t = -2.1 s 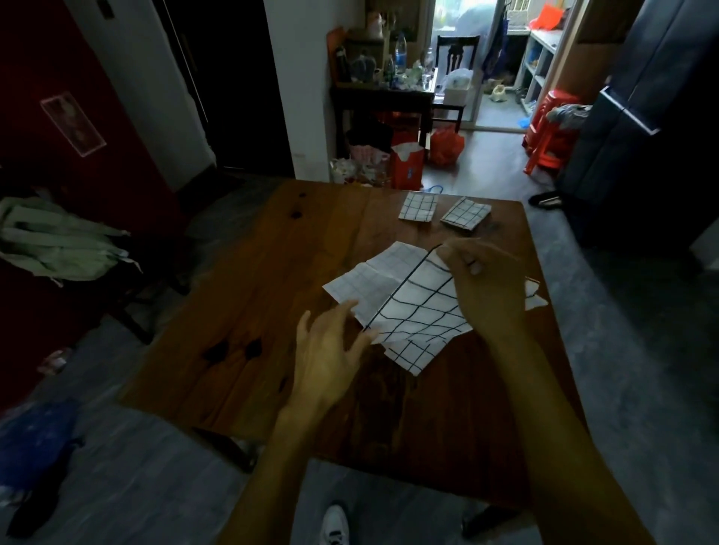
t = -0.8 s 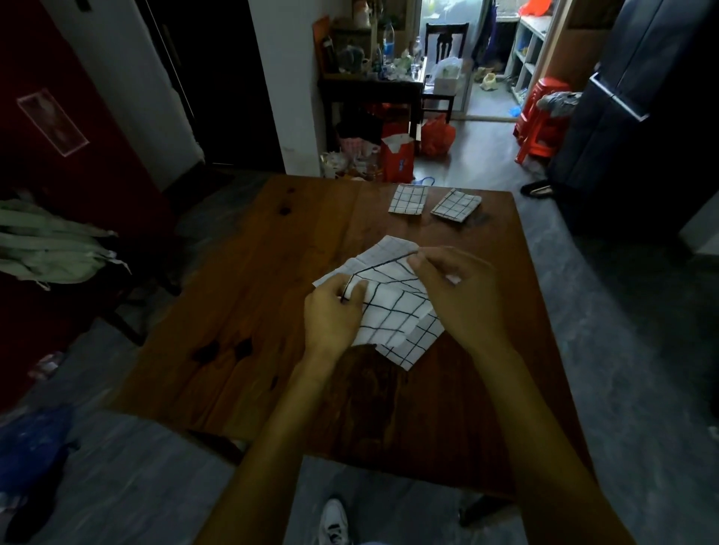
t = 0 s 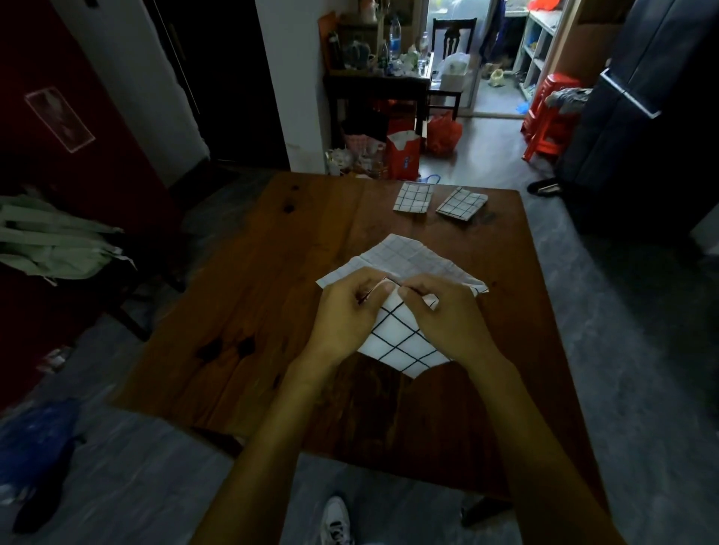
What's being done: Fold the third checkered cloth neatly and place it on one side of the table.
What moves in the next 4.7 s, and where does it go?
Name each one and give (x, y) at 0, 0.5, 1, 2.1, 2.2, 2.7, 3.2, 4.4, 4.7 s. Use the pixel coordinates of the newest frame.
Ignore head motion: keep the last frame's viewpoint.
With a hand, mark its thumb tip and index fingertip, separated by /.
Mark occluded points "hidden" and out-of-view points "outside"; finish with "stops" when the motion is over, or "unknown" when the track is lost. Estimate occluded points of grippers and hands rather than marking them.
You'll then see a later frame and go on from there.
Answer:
white checkered cloth: (398, 328) (390, 307) (390, 308) (390, 313) (390, 313) (383, 324) (353, 295) (379, 348) (358, 364)
left hand: (389, 281)/(396, 281) (355, 252)/(364, 253) (383, 267)/(390, 268) (350, 281)/(350, 277) (350, 281)/(349, 278) (373, 260)/(378, 269) (320, 239)/(325, 240) (383, 294)/(389, 296) (336, 332)/(320, 297)
right hand: (402, 288)/(396, 292) (427, 299)/(423, 299) (403, 289)/(401, 273) (424, 272)/(418, 294) (424, 273)/(419, 296) (390, 282)/(388, 298) (438, 314)/(430, 324) (407, 330)/(406, 301) (375, 339)/(369, 346)

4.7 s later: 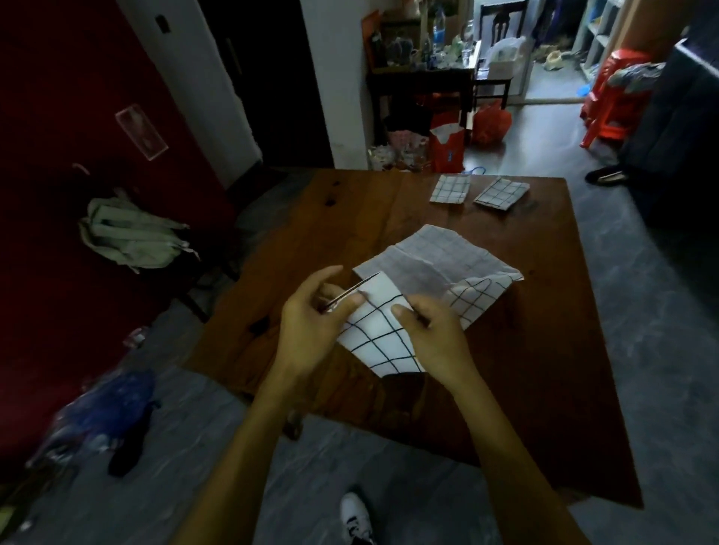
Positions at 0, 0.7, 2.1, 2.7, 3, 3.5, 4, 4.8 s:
white checkered cloth: (379, 326) (142, 371) (70, 231) (156, 160) (190, 148) (258, 109) (307, 102) (377, 113)
left hand: (359, 296)/(346, 267) (64, 381)/(63, 367) (18, 221)/(3, 206) (124, 146)/(123, 137) (165, 132)/(167, 124) (239, 94)/(242, 84) (300, 88)/(305, 83) (379, 100)/(387, 97)
right hand: (395, 306)/(390, 313) (113, 362)/(100, 346) (49, 208)/(57, 195) (135, 142)/(143, 134) (178, 131)/(183, 122) (250, 93)/(258, 87) (304, 89)/(312, 85) (374, 106)/(382, 108)

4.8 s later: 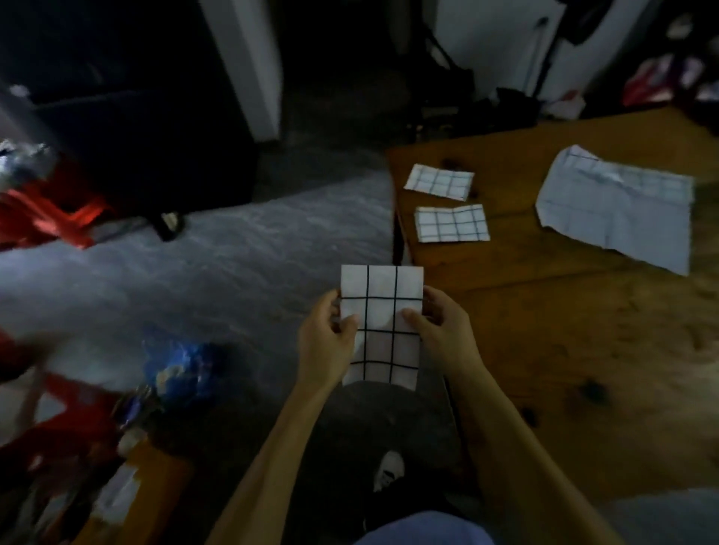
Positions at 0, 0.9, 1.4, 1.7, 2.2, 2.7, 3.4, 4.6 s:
white checkered cloth: (381, 325) (487, 299) stops
left hand: (357, 314)/(350, 292) (491, 259)/(498, 253) (575, 241)/(585, 242) outside unknown
right hand: (403, 308)/(411, 284) (515, 303)/(548, 312) (606, 282)/(636, 290) outside unknown

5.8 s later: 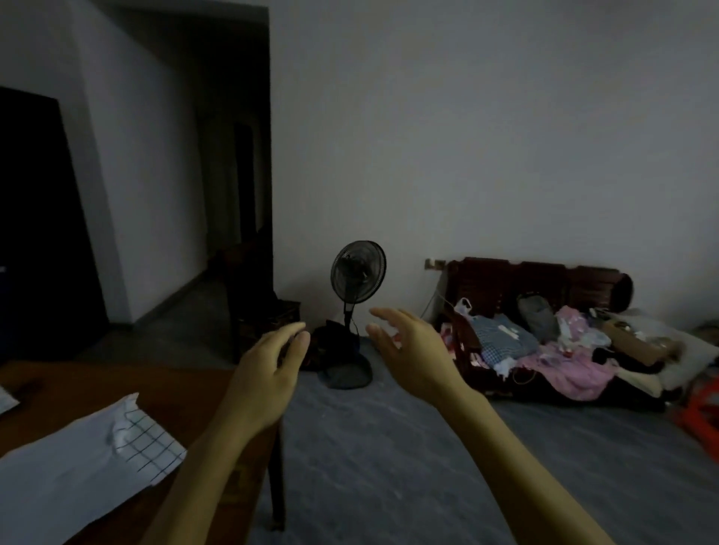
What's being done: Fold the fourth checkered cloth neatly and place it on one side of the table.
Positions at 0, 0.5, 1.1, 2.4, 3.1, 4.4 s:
white checkered cloth: (79, 472) (79, 472) (79, 472) (83, 457) (73, 431) (178, 407)
left hand: (306, 334)/(307, 314) (254, 315)/(247, 308) (198, 338)/(181, 339) (120, 436)/(114, 441) (52, 432)/(50, 430) (183, 460)/(170, 456)
right hand: (369, 323)/(370, 304) (289, 308)/(286, 297) (227, 317)/(215, 313) (120, 421)/(91, 423) (95, 388)/(87, 393) (221, 385)/(215, 389)

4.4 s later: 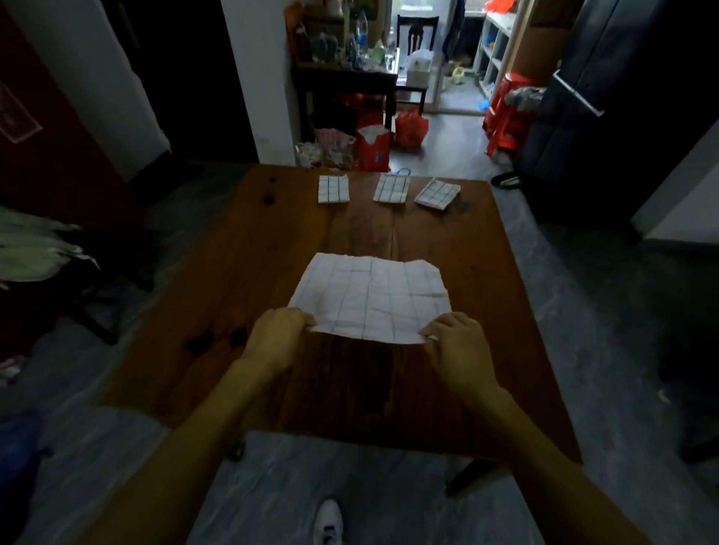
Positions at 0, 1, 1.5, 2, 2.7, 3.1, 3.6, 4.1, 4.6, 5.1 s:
white checkered cloth: (372, 298) (351, 374) (346, 365) stops
left hand: (304, 328)/(316, 316) (300, 337)/(300, 339) (325, 330)/(321, 320) (341, 387)/(335, 371) (341, 387)/(328, 361) (344, 378)/(338, 354) (339, 380)/(329, 359) (320, 380)/(309, 352) (323, 375)/(317, 352) (340, 372)/(334, 348)
right hand: (423, 336)/(419, 330) (387, 335)/(392, 334) (369, 342)/(376, 326) (355, 377)/(366, 357) (358, 386)/(371, 362) (347, 384)/(349, 360) (365, 381)/(371, 360) (386, 378)/(394, 358) (360, 379)/(365, 359) (337, 374)/(342, 353)

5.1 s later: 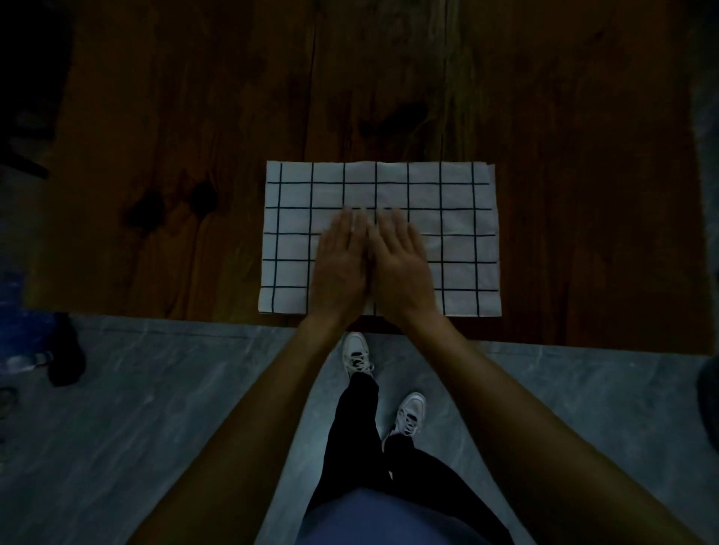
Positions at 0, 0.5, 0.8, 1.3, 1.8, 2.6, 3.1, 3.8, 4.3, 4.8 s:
white checkered cloth: (380, 237) (380, 238) (379, 244) (379, 261) (379, 271) (385, 274) (383, 272) (456, 318) (606, 354) (585, 348)
left hand: (372, 252)/(358, 214) (327, 264)/(312, 221) (366, 313)/(351, 266) (346, 337)/(348, 292) (339, 328)/(358, 283) (353, 332)/(372, 284) (361, 331)/(372, 284) (412, 267)/(413, 215) (564, 266)/(553, 241) (534, 256)/(518, 276)
right hand: (367, 255)/(372, 220) (430, 267)/(440, 232) (375, 312)/(385, 269) (379, 341)/(383, 299) (387, 339)/(385, 298) (404, 333)/(389, 286) (406, 331)/(396, 291) (520, 267)/(493, 235) (691, 303)/(681, 242) outside/(698, 221)

